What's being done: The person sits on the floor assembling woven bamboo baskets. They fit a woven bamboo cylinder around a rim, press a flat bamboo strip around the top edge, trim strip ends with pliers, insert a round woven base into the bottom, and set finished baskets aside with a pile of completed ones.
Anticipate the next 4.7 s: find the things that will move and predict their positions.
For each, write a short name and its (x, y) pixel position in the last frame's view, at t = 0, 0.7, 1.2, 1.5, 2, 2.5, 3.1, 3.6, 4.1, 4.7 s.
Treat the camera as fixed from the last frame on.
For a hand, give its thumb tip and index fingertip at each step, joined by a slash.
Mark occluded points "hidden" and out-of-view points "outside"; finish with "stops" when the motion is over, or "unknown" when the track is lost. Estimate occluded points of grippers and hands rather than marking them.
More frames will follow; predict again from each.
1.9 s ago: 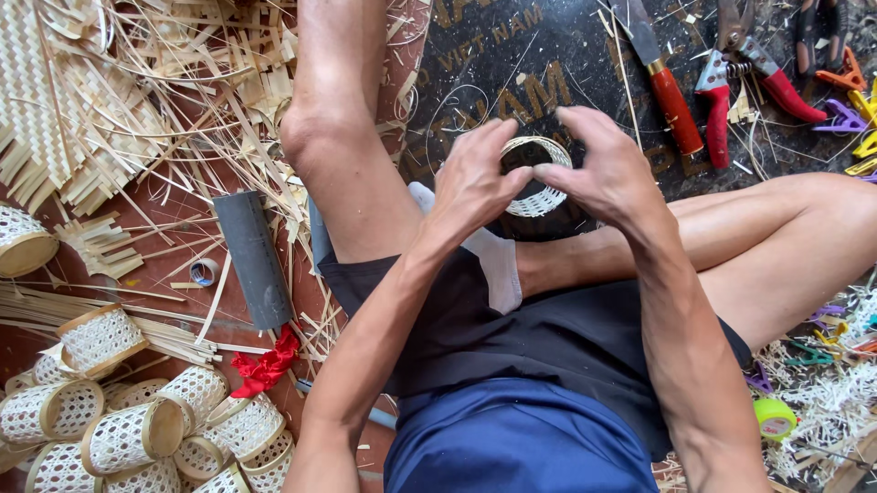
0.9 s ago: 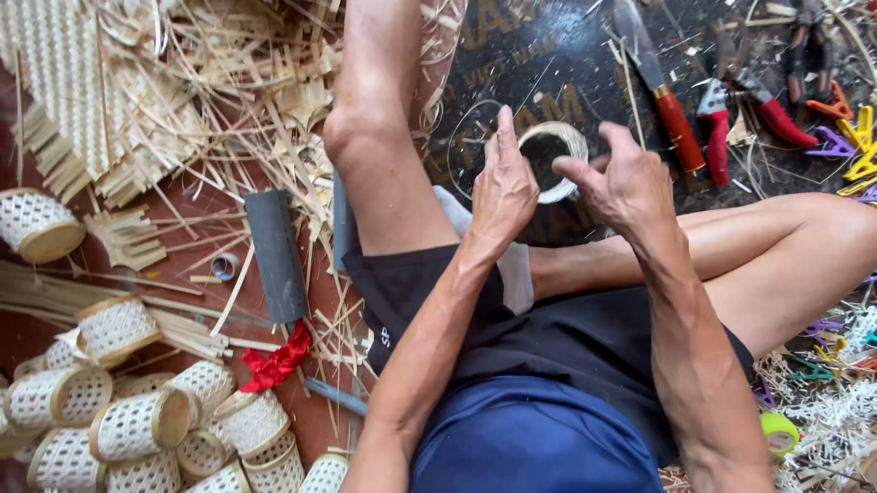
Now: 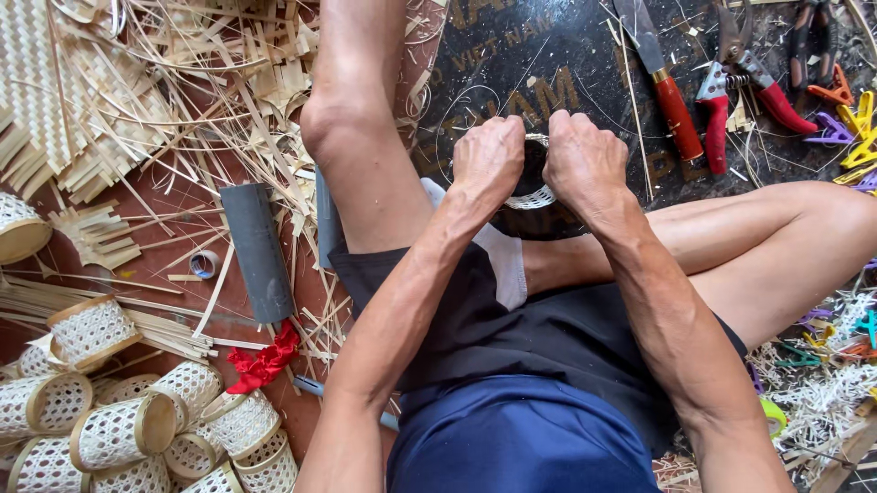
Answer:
woven bamboo cylinder: (532, 171) (537, 179) (540, 178) (542, 180) (537, 178) (542, 180) (541, 188) (544, 186) (548, 176) (553, 188)
left hand: (511, 132)/(508, 137) (521, 147)/(516, 155) (522, 150)/(519, 156) (524, 148)/(522, 155) (508, 161)/(503, 162) (522, 167)/(502, 124) (517, 161)/(513, 162) (522, 165)/(518, 162) (527, 154)/(521, 156) (523, 188)/(520, 173)
right hand: (561, 144)/(564, 138) (549, 147)/(554, 152) (552, 147)/(546, 114) (555, 166)/(574, 146) (559, 163)/(573, 149) (565, 156)/(564, 149) (565, 161)/(566, 158) (537, 153)/(524, 97) (573, 153)/(573, 149) (590, 178)/(585, 167)

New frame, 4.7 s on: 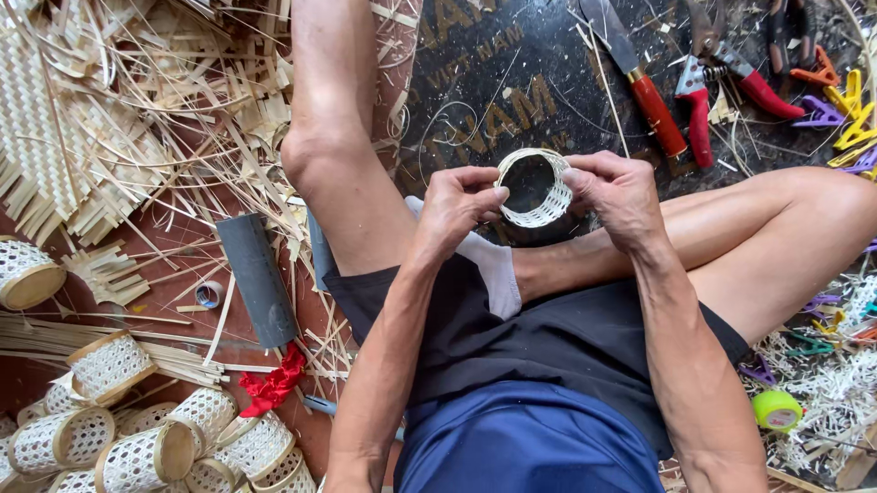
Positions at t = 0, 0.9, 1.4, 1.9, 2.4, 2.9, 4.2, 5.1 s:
woven bamboo cylinder: (533, 188) (546, 194) (548, 212) (545, 211) (546, 178) (528, 175) (531, 173) (516, 173)
left hand: (503, 191)/(500, 175) (504, 198)/(492, 180) (523, 230)/(516, 188) (519, 216)/(520, 202) (532, 212)/(511, 168) (515, 200)/(480, 162) (499, 145)/(495, 153) (493, 137)/(490, 137)
right hand: (567, 174)/(562, 164) (624, 173)/(598, 163) (591, 214)/(584, 183) (584, 203)/(575, 186) (570, 192)/(572, 149) (544, 206)/(570, 136) (526, 133)/(527, 119) (540, 147)/(544, 132)

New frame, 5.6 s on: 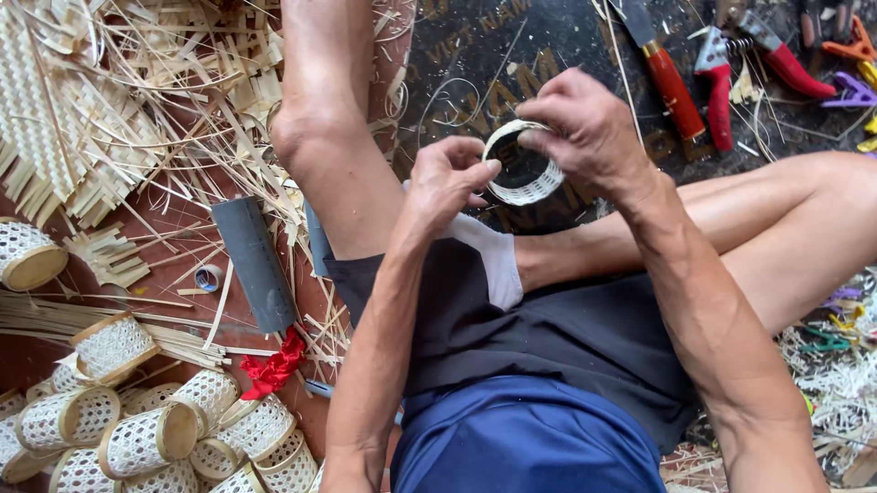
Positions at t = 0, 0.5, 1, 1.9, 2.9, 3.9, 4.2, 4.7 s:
woven bamboo cylinder: (523, 162) (534, 171) (539, 170) (538, 163) (548, 180) (551, 184) (553, 178) (553, 136)
left hand: (497, 162)/(490, 149) (504, 190)/(503, 171) (521, 164)/(500, 104) (514, 130)/(512, 128) (496, 162)/(492, 140) (513, 177)/(512, 166) (511, 185)/(512, 168) (471, 171)/(470, 156)
right hand: (528, 140)/(528, 111) (579, 164)/(576, 154) (540, 163)/(561, 101) (555, 124)/(557, 115) (607, 192)/(602, 192) (594, 183)/(590, 185) (590, 182)/(588, 179) (655, 142)/(646, 137)

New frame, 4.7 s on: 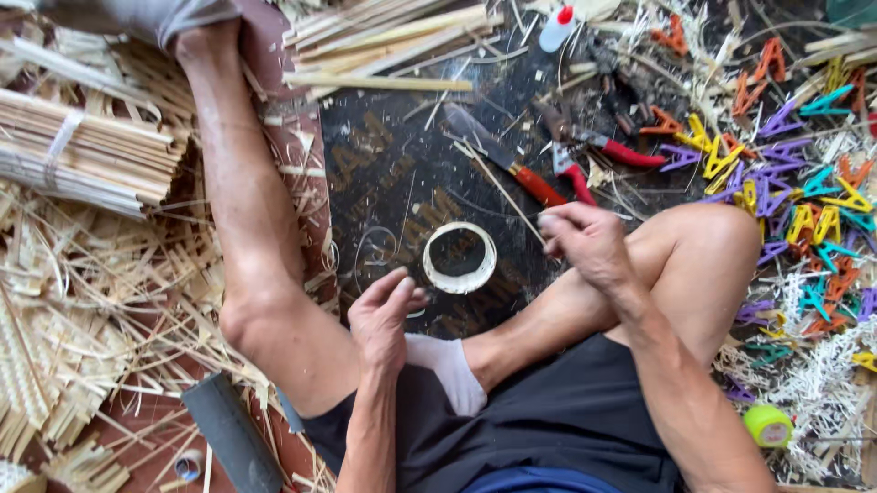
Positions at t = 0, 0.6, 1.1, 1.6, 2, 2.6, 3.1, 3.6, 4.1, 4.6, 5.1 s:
dark-handled pliers: (623, 88) (623, 88) (623, 88) (603, 65) (665, 89) (507, 322) (516, 350) (498, 361) (498, 365) (513, 361) (602, 284)
thin flat bamboo strip: hidden hidden hidden (418, 291) (439, 282) (430, 331) (411, 360) (410, 364) (407, 371) (414, 371) (508, 301)
left hand: (408, 283)/(406, 269) (393, 281)/(394, 271) (418, 272)/(444, 250) (414, 304)/(423, 281) (436, 296)/(446, 277) (458, 318)/(463, 301) (459, 349)/(462, 337) (451, 355)/(455, 336) (440, 364)/(447, 350) (451, 362)/(454, 342) (395, 357)/(398, 351)
right hand: (546, 220)/(540, 217) (718, 91)/(715, 101) (567, 306)/(559, 290) (597, 111)/(629, 89) (659, 148)/(648, 139) (530, 344)/(537, 327) (532, 376)/(540, 372) (517, 383)/(528, 370) (518, 387)/(515, 378) (525, 381)/(532, 378) (614, 316)/(599, 302)

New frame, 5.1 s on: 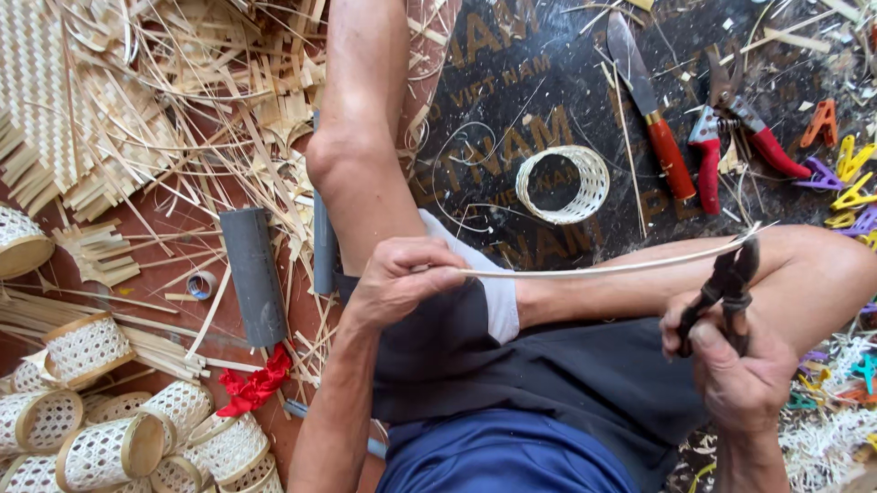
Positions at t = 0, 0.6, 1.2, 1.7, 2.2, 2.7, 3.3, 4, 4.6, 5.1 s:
dark-handled pliers: (722, 292) (590, 284) (601, 312) (567, 338) (569, 345) (572, 335) (643, 280) (838, 57) (794, 81) (794, 81)
red-handled pruning shears: (725, 123) (725, 123) (725, 123) (725, 123) (725, 123) (725, 123) (725, 123) (725, 123) (713, 142) (759, 148)
thin flat bamboo strip: (603, 270) (444, 222) (509, 279) (467, 301) (469, 304) (476, 305) (451, 301) (457, 272) (456, 260) (453, 258)
left hand: (461, 278)/(464, 273) (429, 240)/(442, 197) (555, 290)/(555, 273) (521, 318)/(521, 312) (529, 323)/(522, 318) (518, 317)/(525, 300) (495, 331)/(497, 317) (484, 306)/(493, 301) (466, 290)/(473, 283) (499, 278)/(508, 273)
right hand: (708, 328)/(695, 308) (577, 315)/(580, 302) (596, 336)/(621, 331) (575, 373)/(568, 385) (569, 376)/(567, 375) (568, 367)/(587, 362) (641, 306)/(647, 305) (821, 85)/(816, 80) (674, 191)/(746, 124) (734, 185)/(741, 166)

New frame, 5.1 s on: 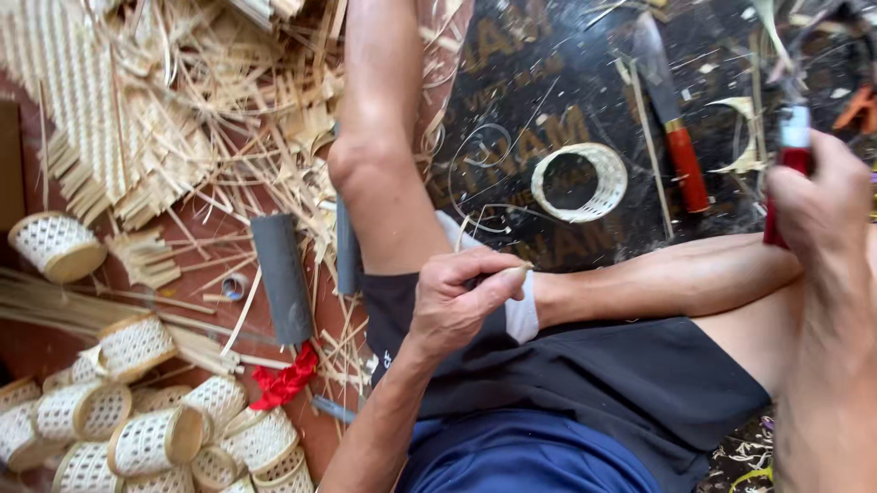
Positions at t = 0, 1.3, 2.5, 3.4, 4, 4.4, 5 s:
red-handled pruning shears: (795, 137) (586, 375) (758, 144) stops
thin flat bamboo strip: (469, 257) (467, 293) (405, 257) (621, 230) (585, 171) (580, 171) (571, 170)
left hand: (515, 277)/(523, 272) (520, 321)/(520, 311) (246, 298)/(289, 298) (545, 312)/(546, 301) (546, 258)/(558, 242) (553, 252)/(552, 242) (550, 242)/(544, 242)
right hand: (768, 177)/(775, 157) (601, 414)/(592, 336) (723, 175)/(742, 162) (677, 327)/(655, 302) (601, 275)/(596, 256) (603, 274)/(594, 253) (595, 269)/(588, 250)

